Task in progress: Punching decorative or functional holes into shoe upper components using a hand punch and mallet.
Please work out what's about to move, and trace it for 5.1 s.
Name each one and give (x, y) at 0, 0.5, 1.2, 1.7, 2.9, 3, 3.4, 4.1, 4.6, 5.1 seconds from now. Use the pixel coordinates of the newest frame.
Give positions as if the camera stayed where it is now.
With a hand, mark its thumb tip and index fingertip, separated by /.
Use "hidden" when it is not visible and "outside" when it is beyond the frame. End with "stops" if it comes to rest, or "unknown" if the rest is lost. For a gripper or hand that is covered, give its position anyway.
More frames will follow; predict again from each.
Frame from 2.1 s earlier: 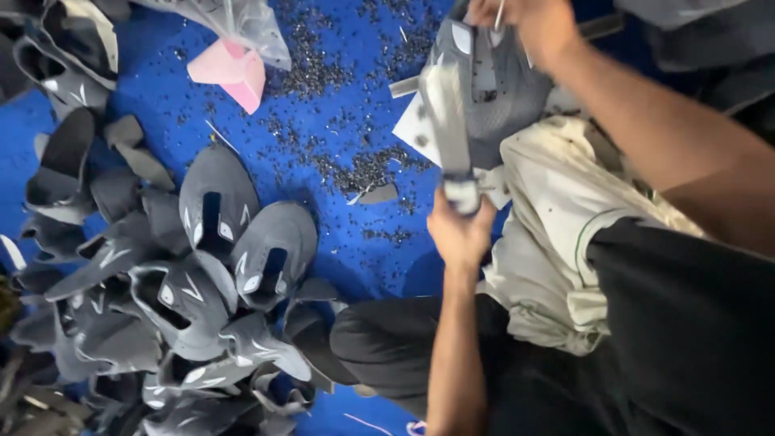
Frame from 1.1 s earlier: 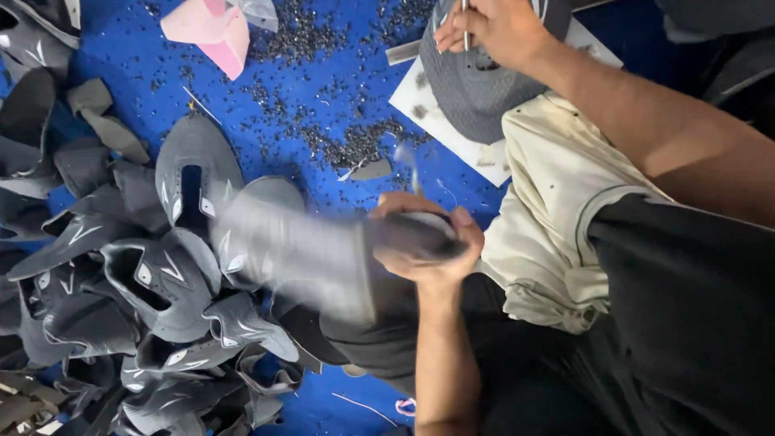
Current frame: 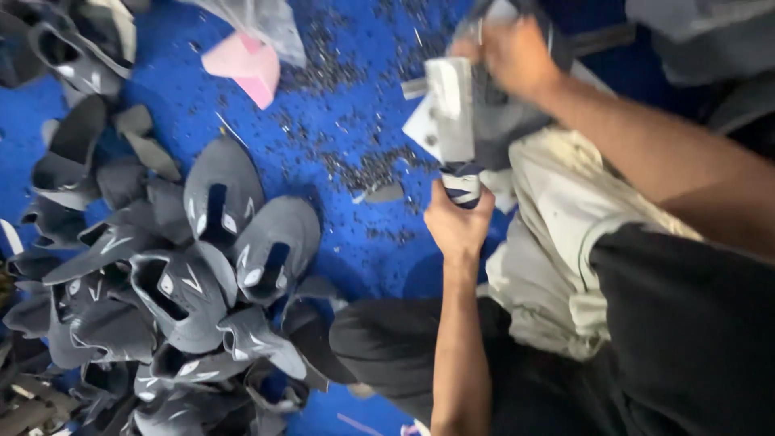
flat metal bar mallet with wrapped handle: (454, 133) (453, 154) (467, 256) (467, 256) (467, 256) (467, 256) (467, 256) (467, 256) (457, 219) (435, 254)
thin steel hole punch: hidden outside outside hidden hidden hidden hidden (570, 14) (515, 30) (514, 55)
gray shoe upper with white markings: (503, 94) (503, 94) (210, 64) hidden hidden hidden hidden hidden hidden hidden
gray shoe upper with white markings: hidden hidden outside hidden (506, 60) (505, 55) (504, 56) (511, 43) stops
left hand: (485, 184)/(455, 178) (486, 210)/(461, 203) (335, 131)/(346, 95) (469, 189)/(473, 186) (468, 125)/(494, 91) (470, 120)/(494, 88) (475, 135)/(468, 105) (463, 155)/(412, 128) (479, 256)/(446, 238) (515, 187)/(479, 171)
right hand: (475, 42)/(465, 41) outside outside unknown

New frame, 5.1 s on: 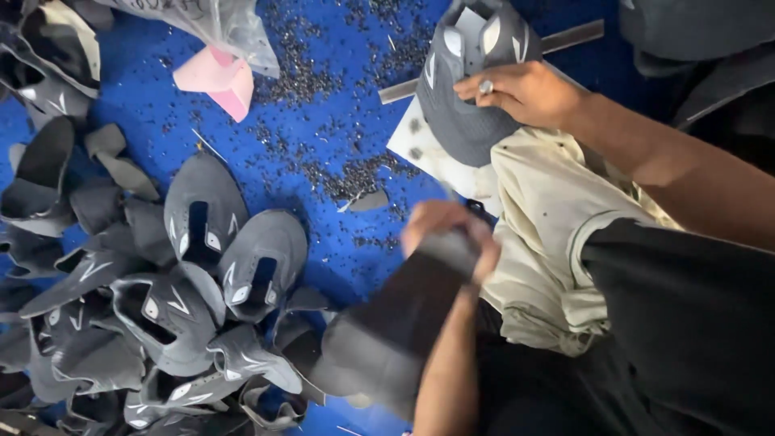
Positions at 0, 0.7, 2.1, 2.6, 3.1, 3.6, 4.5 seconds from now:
flat metal bar mallet with wrapped handle: (406, 309) (414, 332) (448, 141) (479, 93) (332, 225) (414, 156) (447, 126)
thin steel hole punch: (484, 88) (486, 58) (501, 10) (476, 26) (452, 41) (457, 41) hidden
left hand: (489, 226)/(452, 211) (486, 222)/(439, 218) (485, 194)/(462, 187) (491, 161)/(456, 152) (454, 242)/(419, 249) (466, 205)/(440, 203) (474, 187)/(440, 179)
right hand: (483, 97)/(465, 89) (482, 57)/(471, 63) (491, 2)/(487, 11) (485, 26)/(468, 19) (443, 51)/(436, 54) (445, 45)/(440, 51) (452, 62)/(437, 58)

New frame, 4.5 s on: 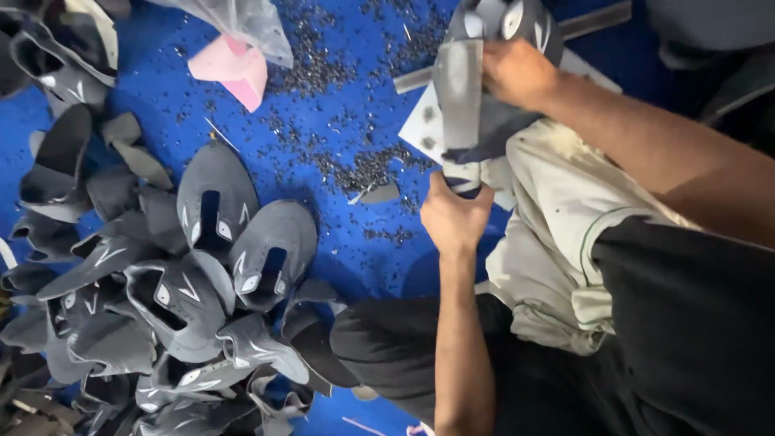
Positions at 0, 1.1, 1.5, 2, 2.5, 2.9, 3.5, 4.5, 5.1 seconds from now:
flat metal bar mallet with wrapped handle: (460, 121) (462, 78) (464, 266) (464, 266) (464, 266) (464, 266) (464, 266) (464, 266) (454, 227)
thin steel hole punch: hidden hidden (619, 11) hidden hidden hidden hidden hidden (499, 54)
gray shoe upper with white markings: (496, 85) (496, 85) (496, 85) (215, 58) (123, 334) stops
gray shoe upper with white markings: hidden hidden outside outside (497, 148) outside (491, 78) (469, 83) (487, 79)
left hand: (485, 184)/(451, 175) (479, 165)/(439, 146) (448, 258)/(417, 243) (384, 115)/(391, 111) (454, 160)/(414, 126) (441, 9)/outside (479, 177)/(491, 136) (423, 339)/(392, 252) (485, 266)/(433, 238)
right hand: (468, 56)/(452, 51) (475, 19)/(470, 21) (586, 40)/(575, 30) outside (550, 139)/(518, 121) unknown

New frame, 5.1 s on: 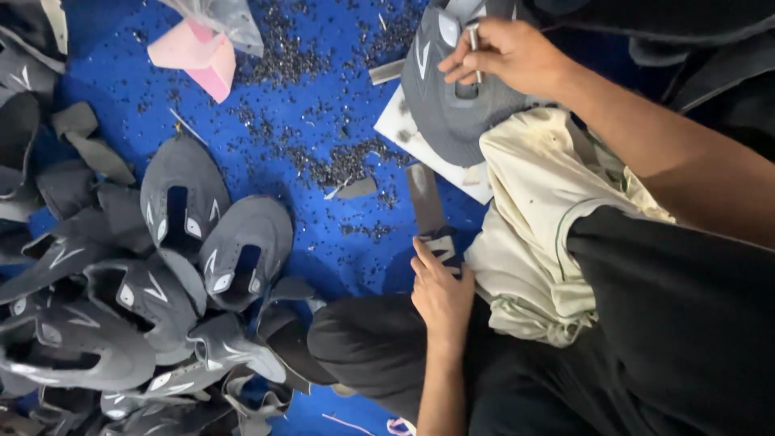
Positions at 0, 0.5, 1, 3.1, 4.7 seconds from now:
flat metal bar mallet with wrapped handle: (434, 230) (366, 202) (429, 161) (351, 177) (431, 124)
thin steel hole punch: (475, 52) (464, 69) (485, 28) (473, 16) hidden
left hand: (466, 268)/(413, 242) (457, 289)/(390, 247) (472, 216)/(443, 206) (466, 208)/(425, 198) (456, 186)/(431, 184)
right hand: (468, 57)/(462, 60) (464, 76)/(460, 76) (477, 25)/(469, 36) outside/(458, 2) (440, 54)/(430, 52)

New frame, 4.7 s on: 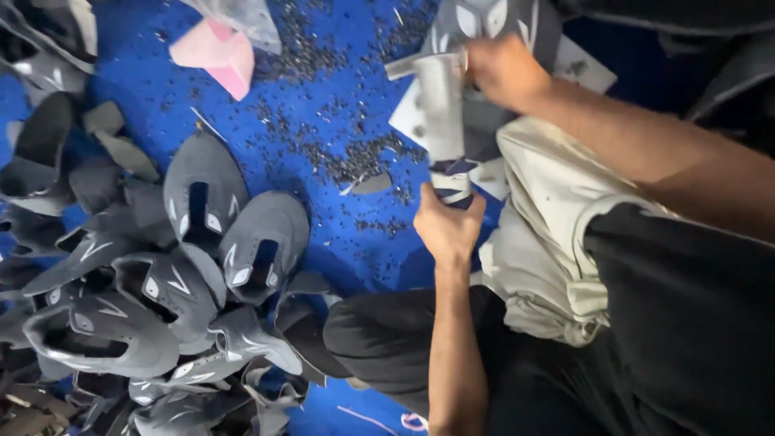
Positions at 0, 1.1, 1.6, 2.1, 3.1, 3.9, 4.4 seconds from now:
flat metal bar mallet with wrapped handle: (444, 127) (439, 143) (454, 141) (460, 311) (460, 311) (460, 311) (448, 245)
thin steel hole punch: hidden (469, 27) (480, 10) hidden hidden hidden (493, 74)
gray shoe upper with white markings: hidden hidden hidden outside (497, 2) (474, 83) (485, 97)
left hand: (470, 190)/(445, 188) (472, 192)/(445, 189) (473, 204)/(442, 189) (445, 125)/(399, 114) (412, 23)/outside (487, 190)/(483, 147) (468, 277)/(422, 250)
right hand: (457, 59)/(448, 57) (460, 21)/(454, 28) (473, 10)/(466, 11) outside unknown

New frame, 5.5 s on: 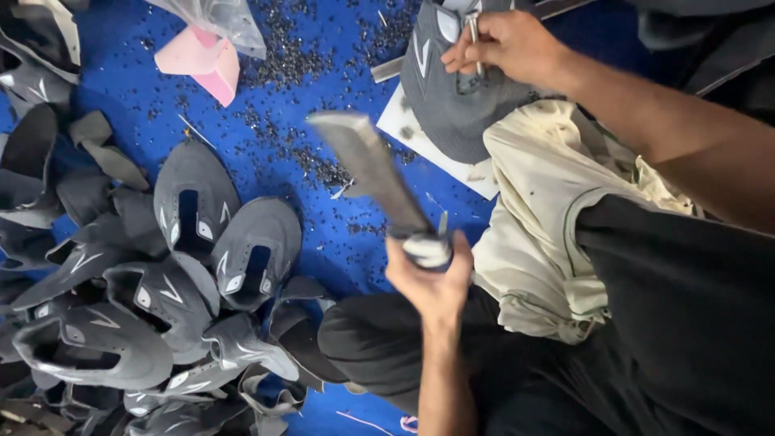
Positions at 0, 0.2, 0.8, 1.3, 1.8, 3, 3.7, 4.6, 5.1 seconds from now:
flat metal bar mallet with wrapped handle: (385, 191) (338, 383) (333, 230) (410, 144) (445, 119) (335, 363) (337, 302) (293, 247) (354, 155)
thin steel hole punch: (475, 42) (478, 34) (473, 31) (476, 24) (480, 14) (438, 64) (442, 70) (449, 20) (452, 3)
left hand: (459, 232)/(427, 228) (462, 303)/(381, 275) (464, 239)/(419, 240) (475, 202)/(443, 196) (478, 188)/(449, 184) (446, 246)/(424, 244) (452, 213)/(427, 211) (452, 210)/(426, 219) (453, 194)/(419, 193)
right hand: (470, 30)/(466, 39) (469, 45)/(459, 52) (463, 36)/(460, 42) (468, 9)/(463, 21) (472, 2)/(463, 11) (441, 74)/(435, 77) (442, 66)/(435, 73) outside/(430, 10) outside

